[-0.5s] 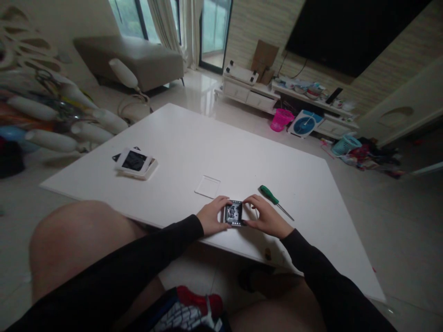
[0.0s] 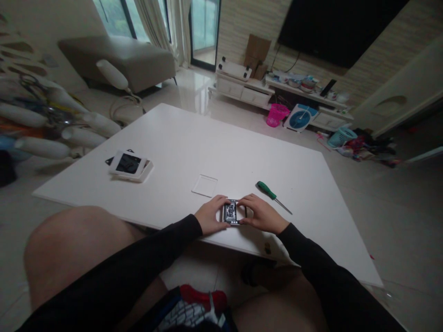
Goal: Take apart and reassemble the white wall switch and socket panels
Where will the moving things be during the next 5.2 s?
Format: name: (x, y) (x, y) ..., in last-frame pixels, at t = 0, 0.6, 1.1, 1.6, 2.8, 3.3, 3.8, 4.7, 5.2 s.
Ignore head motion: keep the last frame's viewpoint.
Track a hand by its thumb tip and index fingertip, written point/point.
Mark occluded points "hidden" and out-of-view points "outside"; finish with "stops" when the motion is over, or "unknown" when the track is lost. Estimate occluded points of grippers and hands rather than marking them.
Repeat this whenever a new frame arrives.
left hand: (228, 227)/(232, 206) (228, 228)/(231, 206) (228, 228)/(231, 206) (229, 227)/(232, 206) (230, 228)/(232, 206) (229, 228)/(232, 205) (229, 227)/(232, 205) (219, 218)/(225, 198) (204, 200)/(205, 196)
right hand: (240, 222)/(236, 208) (242, 220)/(239, 210) (242, 219)/(240, 209) (241, 211)/(243, 213) (242, 218)/(240, 209) (243, 217)/(242, 211) (242, 218)/(243, 213) (240, 218)/(239, 205) (252, 211)/(251, 206)

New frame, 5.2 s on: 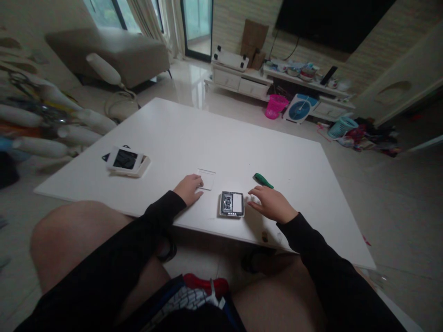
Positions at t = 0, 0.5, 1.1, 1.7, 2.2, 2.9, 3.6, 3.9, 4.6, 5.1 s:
left hand: (202, 193)/(203, 189) (211, 203)/(217, 190) (228, 219)/(230, 193) (230, 220)/(232, 193) (230, 221)/(232, 194) (231, 220)/(233, 194) (230, 220)/(233, 194) (230, 221)/(232, 194) (229, 221)/(232, 194) (229, 221)/(233, 197)
right hand: (249, 202)/(248, 197) (262, 205)/(256, 196) (257, 200)/(256, 193) (236, 215)/(231, 199) (236, 215)/(231, 201) (235, 213)/(233, 201) (235, 215)/(233, 200) (235, 215)/(234, 200) (239, 214)/(235, 198) (243, 213)/(242, 201)

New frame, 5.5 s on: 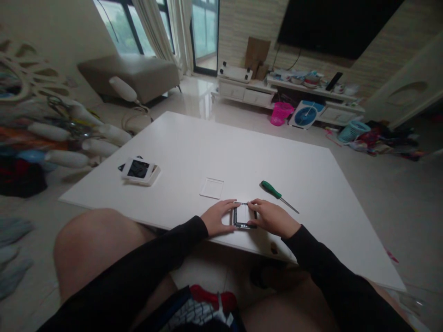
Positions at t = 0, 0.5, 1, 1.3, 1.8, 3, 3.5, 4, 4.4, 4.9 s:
thin white square trim frame: (213, 188) (213, 188) (213, 188) (213, 188) (212, 190) (239, 216) stops
left hand: (235, 230)/(240, 206) (241, 226)/(240, 208) (237, 226)/(239, 207) (215, 205)/(219, 198) (208, 196)/(210, 198) (233, 232)/(235, 200) (232, 231)/(238, 202) (232, 231)/(237, 205) stops
right hand: (250, 222)/(246, 208) (248, 222)/(242, 208) (246, 224)/(241, 208) (243, 224)/(242, 210) (243, 220)/(242, 206) (248, 232)/(239, 208) (246, 231)/(236, 207) (245, 233)/(240, 207) (247, 233)/(246, 209) (245, 232)/(246, 209)

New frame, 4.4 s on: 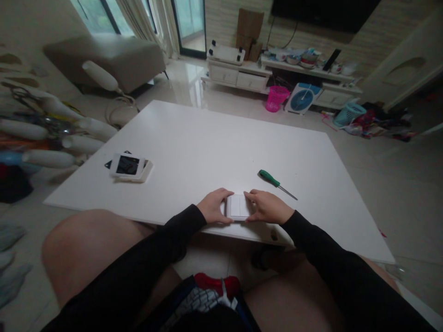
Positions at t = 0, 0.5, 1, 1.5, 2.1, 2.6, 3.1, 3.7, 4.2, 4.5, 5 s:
left hand: (232, 223)/(234, 196) (233, 223)/(234, 197) (233, 226)/(232, 199) (235, 226)/(231, 198) (231, 228)/(232, 191) (223, 223)/(227, 191) (230, 217)/(232, 193) (234, 222)/(230, 204) (232, 220)/(233, 213) (232, 219)/(234, 208) (232, 219)/(233, 208)
right hand: (246, 222)/(245, 200) (245, 222)/(244, 200) (242, 226)/(237, 200) (241, 225)/(236, 201) (241, 225)/(235, 193) (245, 219)/(249, 204) (232, 217)/(240, 193) (230, 217)/(237, 194) stops

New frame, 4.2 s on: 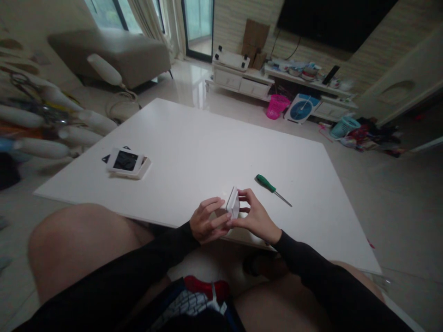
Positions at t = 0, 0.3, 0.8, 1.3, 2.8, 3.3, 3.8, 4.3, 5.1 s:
white wall switch body: (231, 206) (232, 206) (231, 207) (232, 208) (294, 163) (320, 184) (322, 186) stops
left hand: (228, 223)/(229, 216) (227, 222)/(231, 211) (227, 221)/(230, 211) (227, 221)/(231, 212) (228, 220)/(232, 208) (225, 217)/(233, 209) (222, 217)/(231, 209) (187, 177)/(189, 163) (143, 170)/(117, 146)
right hand: (226, 224)/(235, 198) (225, 224)/(236, 197) (225, 222)/(236, 197) (224, 224)/(234, 197) (294, 162)/(298, 161) (318, 181)/(332, 184) unknown

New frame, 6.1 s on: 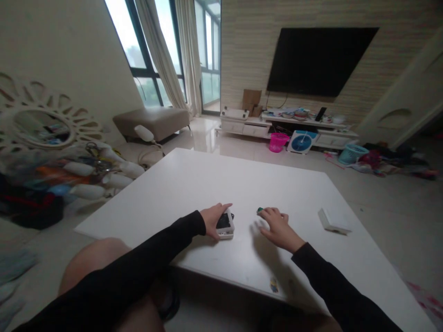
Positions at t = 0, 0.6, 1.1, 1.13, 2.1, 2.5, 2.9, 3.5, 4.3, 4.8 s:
white faceplate with black socket module: (224, 220) (236, 208) (235, 196) (235, 197) (243, 192) (238, 189) (223, 179) (222, 187) stops
cream mounting box with screws: (226, 232) (238, 223) (236, 216) stops
left hand: (219, 238)/(231, 205) (232, 225)/(238, 196) (231, 203)/(233, 189) (230, 203)/(234, 189) (237, 196)/(237, 192) (238, 194)/(238, 192) (220, 180)/(221, 181) (217, 186)/(215, 191) (228, 194)/(225, 185) (223, 188)/(223, 185)
right hand: (263, 226)/(257, 217) (246, 220)/(247, 213) (244, 199)/(244, 203) (244, 199)/(244, 203) (250, 198)/(251, 204) (245, 197)/(246, 199) (245, 198)/(245, 199) (242, 201)/(243, 202) stops

